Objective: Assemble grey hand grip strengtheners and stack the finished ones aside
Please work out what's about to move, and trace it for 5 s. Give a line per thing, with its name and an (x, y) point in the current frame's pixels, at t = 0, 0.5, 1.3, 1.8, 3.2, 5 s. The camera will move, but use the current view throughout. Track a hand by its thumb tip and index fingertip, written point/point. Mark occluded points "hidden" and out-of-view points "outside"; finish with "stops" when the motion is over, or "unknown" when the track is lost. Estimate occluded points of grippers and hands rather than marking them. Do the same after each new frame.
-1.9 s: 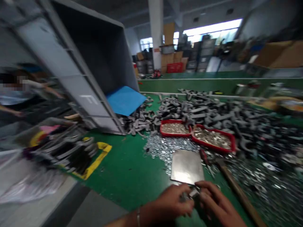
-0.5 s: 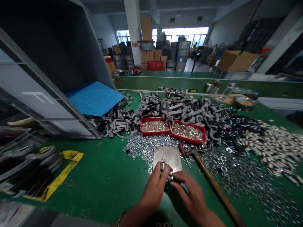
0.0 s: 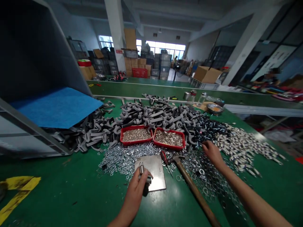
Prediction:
grey grip handle with spring: (146, 177) (147, 181) (143, 189) (145, 187) (141, 194) (142, 173)
wooden-handled claw hammer: (193, 187) (193, 187) (193, 187) (193, 187) (193, 187) (186, 176)
black adjusting screw knob: hidden hidden (155, 191) (152, 194) (148, 201) (147, 180)
left hand: (149, 171)/(151, 177) (148, 173)/(151, 180) (140, 181)/(145, 184) (145, 186)/(145, 186) (143, 191)/(143, 193) (156, 132)/(157, 132)

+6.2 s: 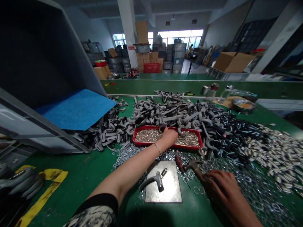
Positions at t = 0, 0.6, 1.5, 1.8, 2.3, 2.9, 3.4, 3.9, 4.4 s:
grey grip handle with spring: (155, 180) (158, 180) (158, 181) (158, 179) (170, 184) (171, 196) (172, 206) (173, 224) outside
grey hooked grip handle: hidden hidden hidden hidden hidden hidden (142, 163) (162, 193) (163, 201)
wooden-handled claw hammer: (204, 180) (207, 181) (183, 183) (185, 184) (198, 195) stops
right hand: (209, 180)/(205, 174) (211, 192)/(212, 190) (190, 200)/(180, 180) (190, 197)/(184, 180) (178, 182)/(171, 177) (172, 180)/(168, 184) (173, 187)/(175, 193) (173, 207)/(172, 211) (174, 220)/(172, 224)

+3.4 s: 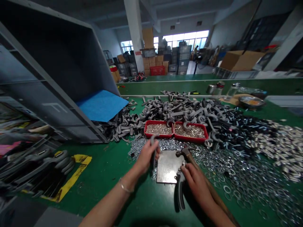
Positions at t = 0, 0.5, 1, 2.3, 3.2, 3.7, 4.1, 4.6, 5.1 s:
grey grip handle with spring: (180, 186) (181, 198) (183, 200) (170, 175) (170, 176) (170, 175) (171, 175) (172, 174) (161, 165)
grey hooked grip handle: (153, 150) (171, 175) (172, 181) (162, 166) (162, 166) (170, 160) (173, 160) (167, 162) (171, 169)
wooden-handled claw hammer: (205, 179) (205, 179) (205, 179) (205, 179) (205, 179) (189, 157) (196, 161) (182, 169) (219, 156)
left hand: (156, 140)/(157, 143) (176, 173)/(178, 182) (180, 188)/(179, 184) unknown
right hand: (181, 167)/(183, 173) (181, 179)/(181, 183) (183, 185)/(181, 190) (193, 132)/(194, 134) (177, 156)/(177, 161) (185, 162)/(186, 159) (194, 164)/(191, 160) (185, 174)/(183, 176) (213, 156)/(214, 155)

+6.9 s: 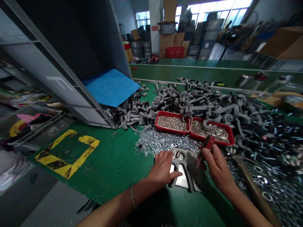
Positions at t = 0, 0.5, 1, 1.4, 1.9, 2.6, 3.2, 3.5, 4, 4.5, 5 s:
grey grip handle with spring: (175, 168) (175, 167) (175, 167) (175, 167) (176, 171) (177, 161) (178, 158) (179, 159) (176, 173) (177, 176) (180, 183)
grey hooked grip handle: (187, 172) (187, 169) (187, 169) (187, 169) (188, 171) (187, 172) (187, 178) (188, 179) (187, 175) (188, 178) (192, 182)
red-handled screwdriver: (206, 148) (206, 151) (206, 154) stops
left hand: (181, 171)/(176, 155) (172, 120)/(170, 116) (168, 121)/(171, 121) (174, 161)/(177, 160) (180, 160)/(178, 162) (178, 170)/(180, 171) (183, 170)/(185, 170) (183, 171)/(183, 171) (183, 161)/(182, 161) (183, 167)/(181, 166) (183, 170)/(182, 169)
right hand: (205, 153)/(201, 153) (187, 127)/(188, 129) (182, 125)/(183, 125) (181, 125)/(182, 121) (180, 125)/(181, 121) (187, 163)/(187, 165) (184, 165)/(181, 165) (190, 173)/(181, 164) (193, 176)/(182, 164) (193, 180)/(182, 167) (193, 181)/(183, 169)

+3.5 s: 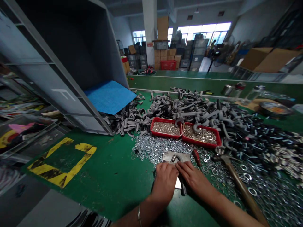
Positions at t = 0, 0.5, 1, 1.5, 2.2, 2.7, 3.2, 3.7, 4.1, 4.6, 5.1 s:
grey grip handle with spring: (173, 161) (170, 175) (171, 177) (174, 184) (172, 173) (172, 173) (171, 170) stops
grey hooked grip handle: (181, 179) (180, 176) (182, 178) (185, 181) (184, 173) (184, 175) (181, 174) (179, 168) (182, 172) stops
wooden-handled claw hammer: (240, 185) (240, 185) (240, 185) (240, 185) (240, 185) (240, 185) (240, 185) (240, 185) (229, 166) (241, 175) (194, 171)
left hand: (176, 172)/(177, 172) (176, 162)/(175, 163) (176, 168)/(174, 167) (176, 171)/(176, 170) (176, 163)/(176, 165) (176, 167)/(179, 165) (171, 164)/(171, 161) (171, 165)/(170, 160) (165, 144)/(167, 142) (166, 129)/(164, 125) (167, 137)/(169, 138)
right hand: (183, 173)/(175, 165) (185, 176)/(175, 165) (186, 180)/(175, 169) (186, 180)/(176, 170) (191, 167)/(190, 168) (187, 167)/(187, 170) (180, 166)/(177, 166) (179, 166)/(175, 168) (223, 177)/(221, 169) (235, 189)/(234, 181) (197, 176)/(193, 182)

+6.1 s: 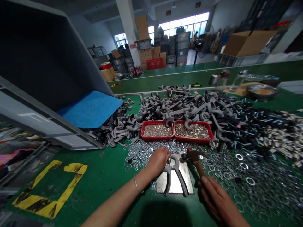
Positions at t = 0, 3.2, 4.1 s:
grey grip handle with spring: (168, 175) (85, 191) (85, 191)
grey hooked grip handle: (179, 175) (98, 179) (98, 179)
wooden-handled claw hammer: (203, 175) (190, 198) (190, 198)
grey grip handle: hidden (139, 170) (150, 192)
small metal spring: hidden (214, 164) (165, 191)
left hand: (169, 154)/(170, 157) (134, 171)/(139, 168) (160, 194)/(161, 191)
right hand: (203, 178)/(199, 185) (215, 165)/(214, 160) (165, 186)/(165, 189)

